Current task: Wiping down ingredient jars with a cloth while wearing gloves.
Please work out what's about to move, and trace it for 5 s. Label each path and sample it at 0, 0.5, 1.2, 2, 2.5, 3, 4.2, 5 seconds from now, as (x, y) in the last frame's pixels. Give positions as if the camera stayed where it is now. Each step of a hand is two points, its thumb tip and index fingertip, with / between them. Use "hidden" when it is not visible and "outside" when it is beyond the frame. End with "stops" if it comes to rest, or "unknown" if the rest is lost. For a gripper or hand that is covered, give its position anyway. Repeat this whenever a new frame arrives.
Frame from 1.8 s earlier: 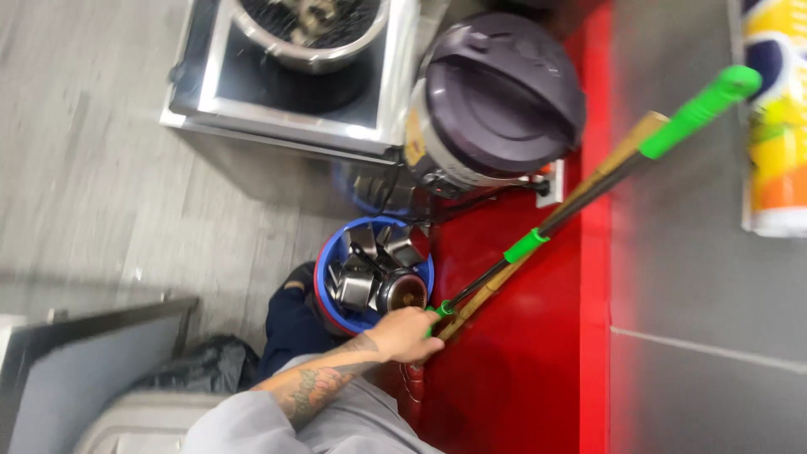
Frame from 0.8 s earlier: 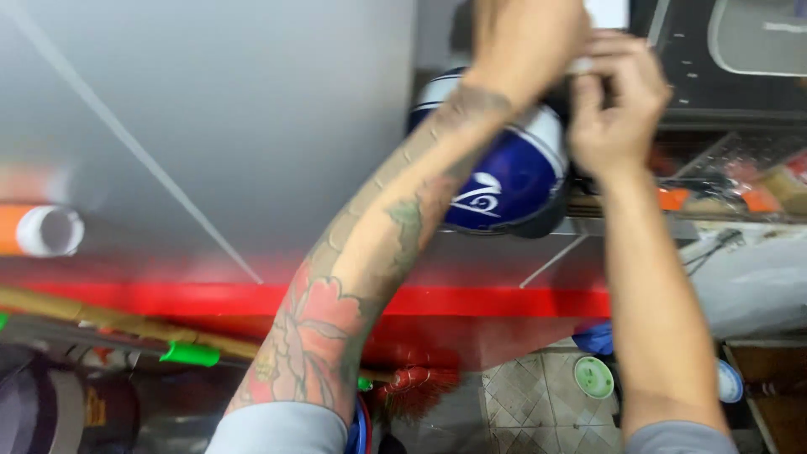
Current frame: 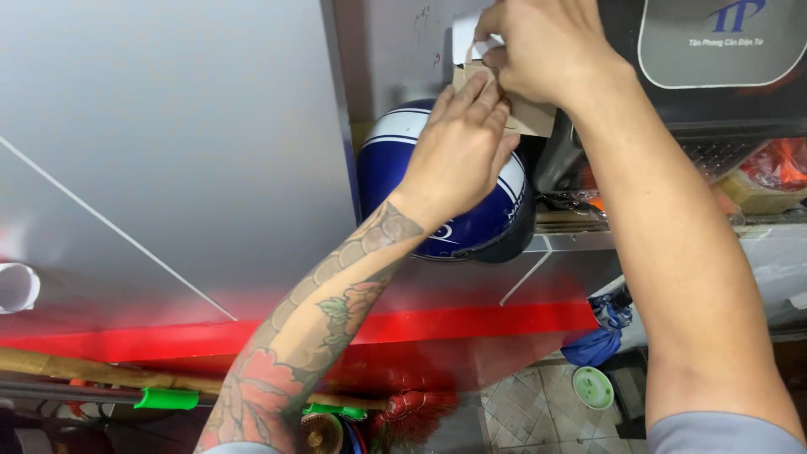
cardboard glove box: (511, 95) (520, 87) (529, 77) (517, 74) (515, 77) (520, 73) (508, 85) (509, 84)
translucent white disposable glove: hidden hidden hidden hidden (506, 36) (616, 109) (568, 126) (567, 127)
left hand: (511, 141)/(501, 101) (529, 136)/(510, 106) (495, 60)/(501, 28) (465, 40)/(451, 15) (458, 52)/(436, 27) (466, 57)/(446, 33) (465, 65)/(447, 45) (464, 58)/(447, 41)
right hand: (496, 44)/(494, 26) (501, 44)/(513, 31) (536, 42)/(533, 17) (526, 14)/(516, 8) outside outside (519, 63)/(526, 35) (490, 44)/(495, 23)

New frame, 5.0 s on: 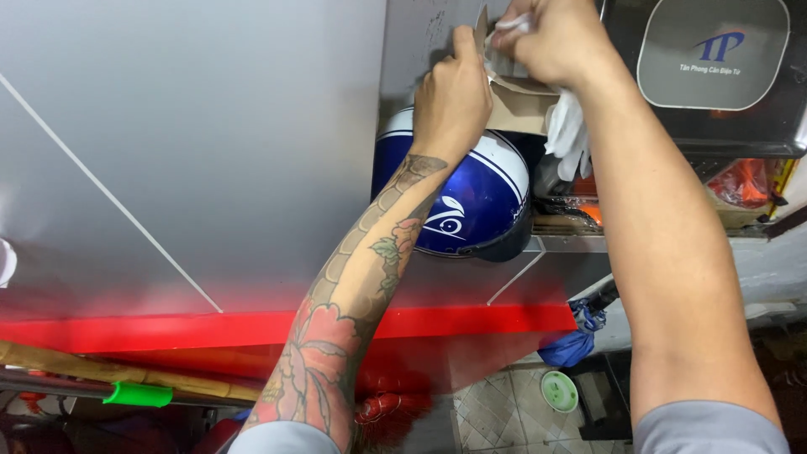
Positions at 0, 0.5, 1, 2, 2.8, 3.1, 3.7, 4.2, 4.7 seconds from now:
cardboard glove box: (520, 91) (517, 88) (495, 64) hidden hidden hidden hidden hidden hidden
translucent white disposable glove: (567, 136) (561, 127) (658, 183) hidden outside outside outside outside outside
translucent white disposable glove: (511, 32) (512, 36) (611, 123) hidden hidden hidden hidden hidden hidden
left hand: (479, 63)/(464, 44) (480, 60)/(460, 32) (441, 58)/(412, 11) outside/(213, 377) unknown
right hand: (501, 52)/(507, 33) outside/(558, 12) (747, 27)/outside (394, 281)/(391, 265) unknown

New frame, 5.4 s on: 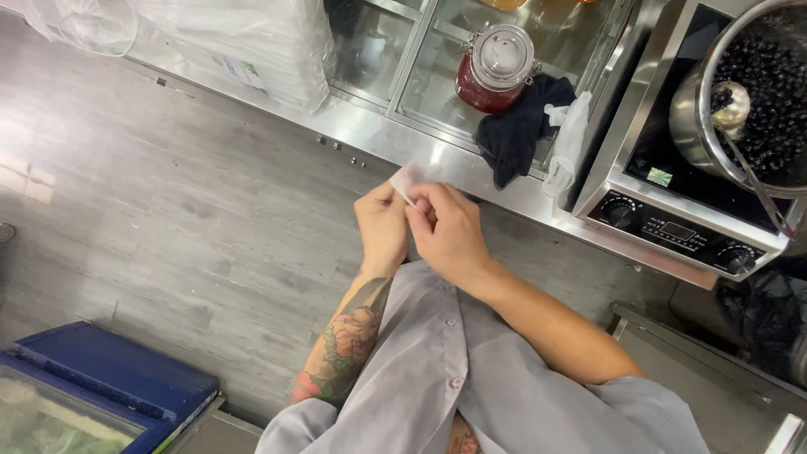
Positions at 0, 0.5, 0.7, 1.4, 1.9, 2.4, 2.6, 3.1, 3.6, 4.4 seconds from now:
translucent white disposable glove: (407, 183) (380, 175) (376, 172) (360, 167) (388, 182) (384, 162) (384, 156) (405, 157) (384, 146) (356, 131)
left hand: (415, 189)/(421, 180) (373, 175)/(380, 158) (352, 168)/(375, 145) (329, 185)/(356, 141) (340, 180)/(393, 154) (340, 165)/(371, 129) (348, 154)/(373, 124) (381, 144)/(422, 127) (382, 125)/(404, 117) (298, 109)/(365, 64)
right hand: (409, 206)/(410, 199) (384, 235)/(396, 230) (383, 233)/(391, 230) (407, 194)/(418, 183) (431, 170)/(420, 168) (394, 207)/(405, 197) (389, 202)/(391, 200) (395, 202)/(412, 196) (385, 183)/(387, 179) (367, 183)/(372, 186)

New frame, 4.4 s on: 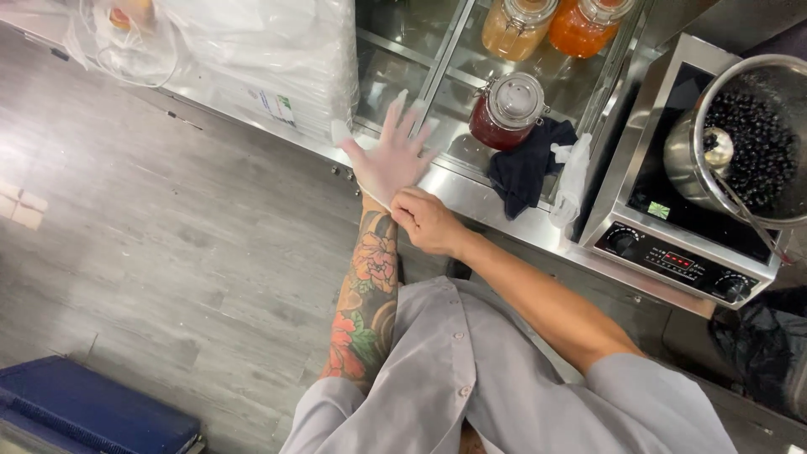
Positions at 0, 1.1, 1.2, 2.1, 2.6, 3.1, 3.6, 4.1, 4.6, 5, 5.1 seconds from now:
translucent white disposable glove: (388, 158) (406, 136) (400, 147) (397, 174) (403, 169) (399, 144) (387, 147) (378, 128) (376, 121) (392, 150) (394, 153)
left hand: (336, 135)/(397, 98) (415, 101)/(400, 104) (430, 121)/(412, 121) (437, 194)/(428, 151) (425, 158)/(414, 147) (364, 108)/(405, 103) (333, 122)/(370, 107) (308, 117)/(362, 59) (378, 73)/(374, 71) (437, 121)/(404, 113) (441, 128)/(408, 121)
right hand: (398, 206)/(401, 209) (437, 167)/(441, 155) (429, 164)/(429, 151) (420, 179)/(418, 179) (438, 185)/(432, 169) (415, 198)/(419, 181) (415, 187)/(415, 190) (403, 163)/(419, 144) (395, 182)/(393, 166) (419, 166)/(422, 164) (420, 170)/(422, 169)

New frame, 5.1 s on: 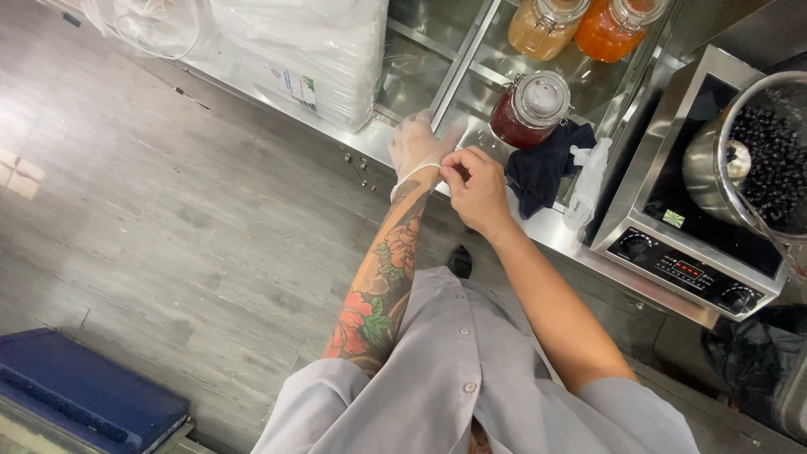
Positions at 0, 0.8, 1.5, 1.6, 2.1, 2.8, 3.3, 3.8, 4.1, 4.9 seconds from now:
translucent white disposable glove: (589, 182) (589, 182) (589, 182) (589, 182) (589, 182) (589, 182) (589, 182) (589, 182) (591, 174) (562, 176)
translucent white disposable glove: (417, 148) (428, 167) (421, 174) (424, 168) (430, 162) (423, 156) (399, 146) (425, 220) (471, 250) (520, 225)
left hand: (466, 126)/(431, 117) (467, 145)/(424, 136) (463, 145)/(430, 146) (457, 151)/(432, 153) (431, 119)/(446, 147) (354, 135)/(418, 89) (358, 106)/(404, 76) (453, 185)/(446, 213) (513, 245)/(498, 236) (561, 192)/(559, 189)
right hand: (445, 167)/(447, 165) (453, 190)/(451, 191) (441, 204)/(447, 199) (441, 200)/(447, 196) (421, 215)/(419, 208) (433, 215)/(423, 220) (415, 237)/(422, 239) (530, 211)/(533, 200) (579, 202)/(583, 195) (564, 199)/(559, 199)

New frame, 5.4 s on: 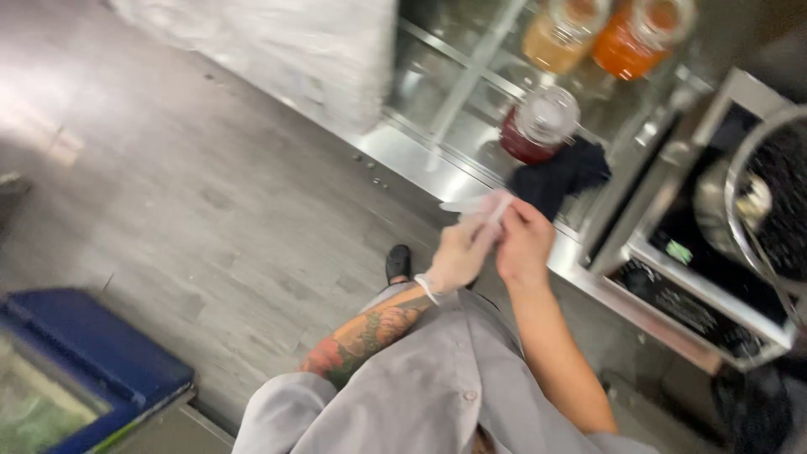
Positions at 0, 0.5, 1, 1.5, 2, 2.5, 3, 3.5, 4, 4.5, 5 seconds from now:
translucent white disposable glove: (483, 207) (382, 183) (385, 168) (470, 163) (440, 221) (451, 216) (461, 189) (476, 171) (467, 165) (410, 126) (417, 140)
translucent white disposable glove: (456, 256) (380, 244) (360, 236) (419, 246) (374, 225) (384, 227) (420, 252) (419, 238) (406, 223) (391, 191) (385, 210)
left hand: (490, 224)/(492, 223) (403, 211)/(410, 208) (401, 223)/(396, 202) (453, 251)/(450, 233) (403, 183)/(413, 204) (410, 190)/(418, 205) (458, 237)/(454, 226) (460, 230)/(455, 233) (449, 222)/(427, 218) (412, 161)/(402, 144) (406, 186)/(408, 177)
right hand: (500, 210)/(495, 201) (396, 189)/(384, 179) (411, 152)/(373, 121) (493, 145)/(482, 130) (462, 197)/(424, 189) (486, 211)/(448, 169) (498, 179)/(476, 154) (504, 140)/(486, 123) (505, 138)/(480, 117) (426, 104)/(409, 104) (435, 116)/(423, 111)

